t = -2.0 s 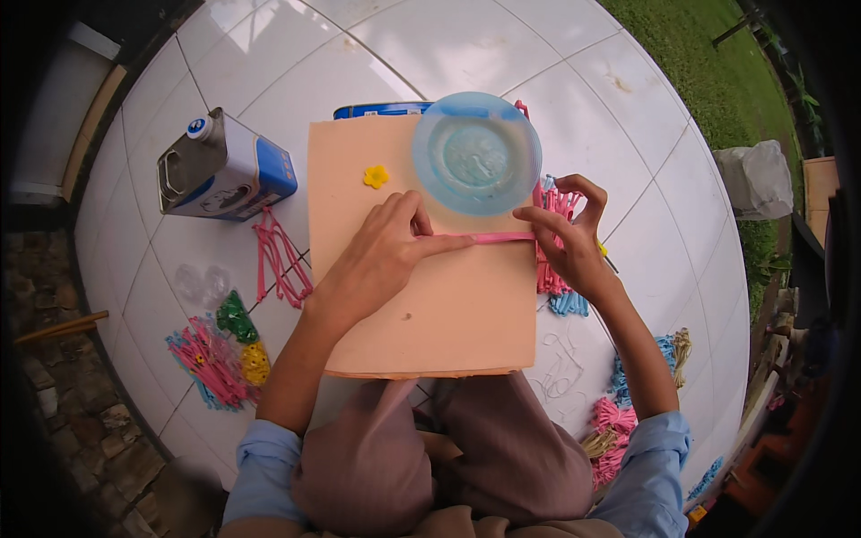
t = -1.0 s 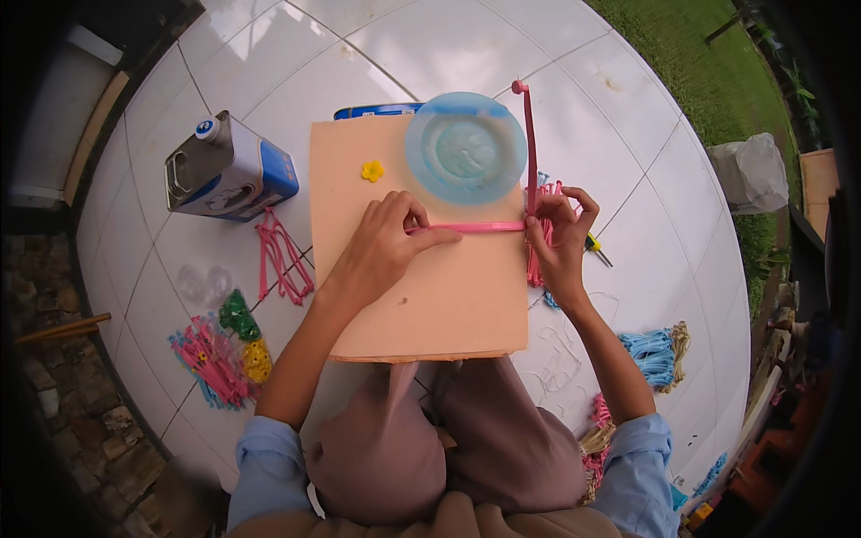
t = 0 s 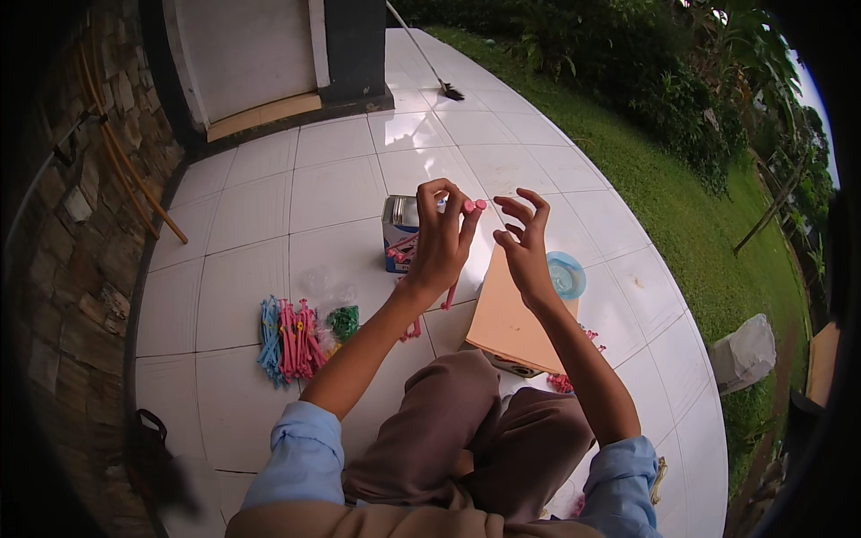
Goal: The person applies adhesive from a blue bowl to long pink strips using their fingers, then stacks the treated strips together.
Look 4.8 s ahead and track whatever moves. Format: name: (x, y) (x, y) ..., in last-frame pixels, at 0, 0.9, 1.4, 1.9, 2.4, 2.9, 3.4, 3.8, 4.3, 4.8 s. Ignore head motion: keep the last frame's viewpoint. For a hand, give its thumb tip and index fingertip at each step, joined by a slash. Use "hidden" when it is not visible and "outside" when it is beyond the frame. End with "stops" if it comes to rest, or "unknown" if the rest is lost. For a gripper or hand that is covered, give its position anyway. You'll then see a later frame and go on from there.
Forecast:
pink V-shaped sandal strap: (436, 239) (416, 273) hidden hidden hidden hidden hidden hidden hidden hidden
pink V-shaped sandal strap: hidden hidden hidden (580, 360) (662, 365) (621, 354) (674, 319) (640, 302) (650, 276) (659, 309)
pink V-shaped sandal strap: hidden hidden hidden hidden hidden hidden hidden (595, 382) (602, 382) (564, 401)
left hand: (477, 208)/(465, 205) (482, 254)/(481, 243) (600, 385)/(601, 372) (569, 372)/(573, 361) (648, 354)/(668, 339) (645, 370)/(644, 361) (681, 336)/(666, 325) (660, 318)/(648, 302) (664, 262)/(647, 274) (653, 306)/(638, 316)
right hand: (496, 231)/(518, 194) (502, 260)/(506, 246) (605, 377)/(612, 376) (577, 364)/(594, 357) (663, 386)/(683, 374) (693, 391)/(721, 374) (653, 360)/(686, 348) (644, 338)/(648, 333) (649, 337)/(674, 334) (663, 307)/(654, 287)

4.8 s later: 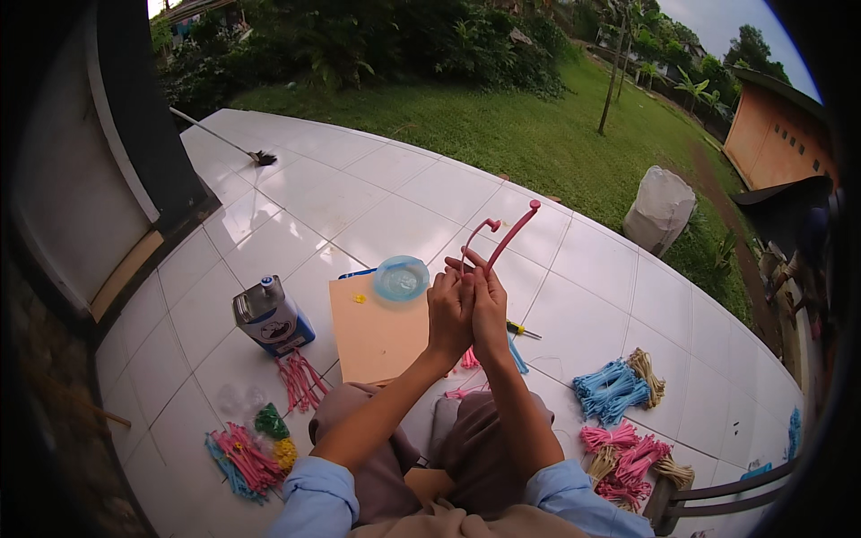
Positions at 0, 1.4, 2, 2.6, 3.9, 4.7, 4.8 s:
pink V-shaped sandal strap: (482, 266) (452, 299) (441, 319) (435, 305) stops
left hand: (467, 271)/(467, 285) (398, 300)/(396, 282) (408, 330)/(407, 319) (396, 327)/(402, 319) stops
right hand: (482, 263)/(467, 248) (482, 324)/(451, 304) (455, 326)/(436, 301) (449, 317)/(442, 290) (448, 313)/(417, 287) (455, 319)/(428, 314) (448, 319)/(427, 314)

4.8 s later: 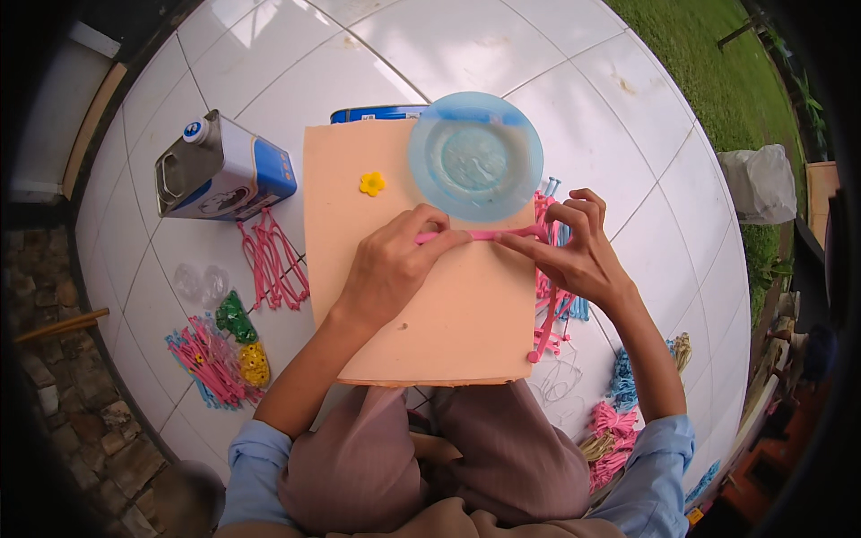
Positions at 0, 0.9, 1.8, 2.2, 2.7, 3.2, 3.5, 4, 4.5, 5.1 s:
pink V-shaped sandal strap: (525, 234) (614, 349) (493, 438) (493, 410) (617, 485) (667, 350) (560, 264) (533, 245) stops
left hand: (443, 255)/(463, 238) (470, 314)/(471, 296) (510, 463)/(502, 417) (494, 428)/(472, 387) (248, 434)/(301, 374) (477, 332)/(467, 312) (421, 258)/(468, 251) (397, 268)/(450, 252) (406, 274)/(448, 249) (406, 268)/(444, 245)
right hand: (534, 248)/(504, 240) (668, 364)/(696, 330) (513, 496)/(545, 343) (495, 462)/(454, 375) (704, 462)/(709, 419) (724, 297)/(731, 217) (588, 219)/(578, 168) (549, 194)/(538, 164) (540, 200)/(554, 160) (541, 221)/(527, 165)

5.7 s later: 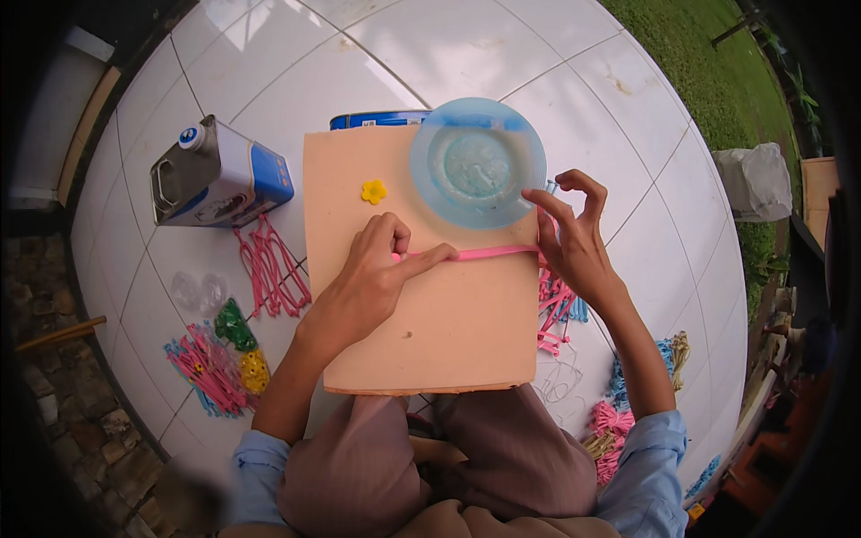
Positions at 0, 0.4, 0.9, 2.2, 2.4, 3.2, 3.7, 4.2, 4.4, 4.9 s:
pink V-shaped sandal strap: (525, 249) (529, 246) (500, 250) (151, 429) (162, 400) (269, 503) (169, 361) (265, 270) (259, 267) hidden
left hand: (414, 276)/(450, 251) (404, 276)/(451, 251) (403, 272)/(447, 252) (163, 466)/(186, 414) (183, 441)/(218, 404) (251, 505)/(284, 481) (173, 375)/(150, 333) (247, 247)/(240, 229) (235, 241)/(223, 226) unknown
right hand: (540, 225)/(518, 192) (531, 246)/(507, 253) (544, 240)/(513, 255) unknown

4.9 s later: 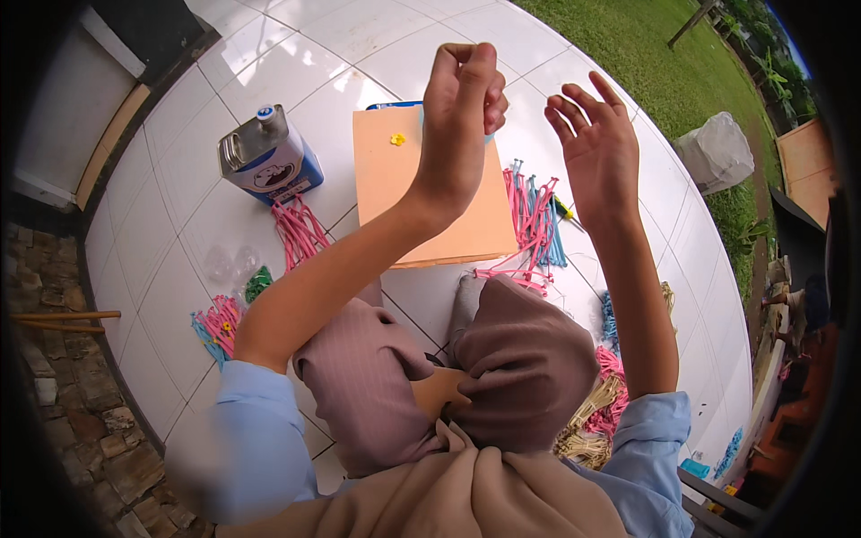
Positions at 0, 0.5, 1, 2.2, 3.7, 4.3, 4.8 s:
pink V-shaped sandal strap: (514, 277) (502, 294) (535, 253) (593, 217) (628, 206) (599, 193) (590, 208)
left hand: (489, 45)/(492, 74) (498, 291)/(505, 263) (540, 247)/(535, 240) (586, 215)/(564, 200) (557, 105)/(553, 98) (494, 159)/(499, 89) (501, 146)/(509, 115)
right hand: (587, 99)/(590, 77) (513, 295)/(531, 265) (553, 257)/(566, 226) (643, 218)/(646, 202) (650, 182)/(648, 148) (572, 201)/(553, 144) (583, 244)/(548, 183)

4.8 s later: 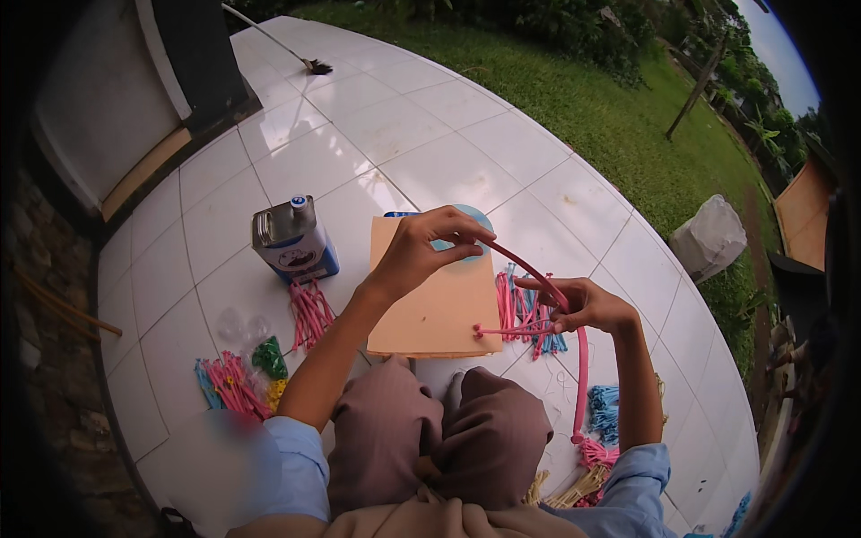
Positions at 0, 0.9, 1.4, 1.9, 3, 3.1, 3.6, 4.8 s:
pink V-shaped sandal strap: (560, 304) (541, 291) (494, 278) (490, 274) (488, 278) (489, 278) (488, 278) (496, 287)
left hand: (481, 256)/(488, 230) (479, 286)/(484, 278) (444, 295)/(458, 277) (439, 296)/(456, 276) (443, 296)/(459, 278) stops
right hand: (549, 334)/(523, 285) (539, 307)/(522, 258) (497, 297)/(501, 258) (493, 298)/(501, 257) (499, 284)/(478, 246) (500, 284)/(476, 247) (497, 281)/(480, 259) (505, 300)/(510, 271)

